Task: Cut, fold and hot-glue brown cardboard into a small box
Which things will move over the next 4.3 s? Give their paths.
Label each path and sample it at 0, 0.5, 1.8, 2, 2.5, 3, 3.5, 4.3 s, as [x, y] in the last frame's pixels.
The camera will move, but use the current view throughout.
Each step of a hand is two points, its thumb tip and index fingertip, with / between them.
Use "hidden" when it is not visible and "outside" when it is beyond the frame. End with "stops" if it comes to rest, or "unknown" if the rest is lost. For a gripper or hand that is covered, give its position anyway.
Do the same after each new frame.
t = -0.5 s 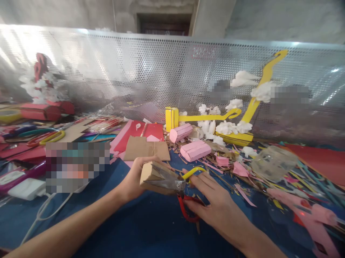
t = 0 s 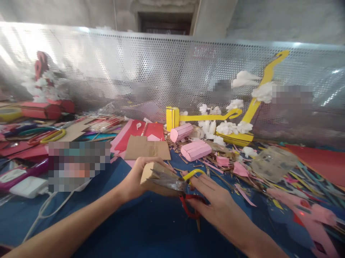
small brown cardboard box: [157, 179] [159, 183] [158, 175] [159, 174] [158, 173] [154, 167] [154, 165] [160, 163]
scissors with red and yellow handles: [183, 187] [184, 189] [184, 184] [185, 182] [191, 179] [199, 178] [196, 175] [203, 174]
left hand: [169, 185]/[172, 175] [168, 185]/[172, 178] [166, 178]/[168, 170] [163, 179]/[169, 168] [163, 174]/[165, 166] [159, 168]/[161, 159] [159, 160]/[160, 156] [161, 159]/[166, 149]
right hand: [191, 194]/[186, 190] [191, 195]/[189, 198] [194, 192]/[186, 182] [195, 190]/[188, 184] [193, 187]/[196, 193] [192, 192]/[194, 179] [189, 187]/[195, 174] [195, 178]/[197, 171]

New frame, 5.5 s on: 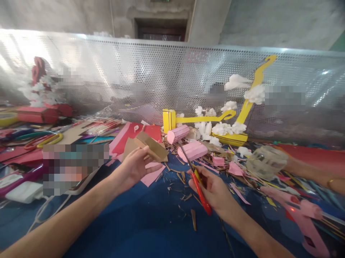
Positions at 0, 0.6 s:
scissors with red and yellow handles: [195, 176] [185, 178]
left hand: [151, 148]/[154, 148] [164, 169]/[161, 157]

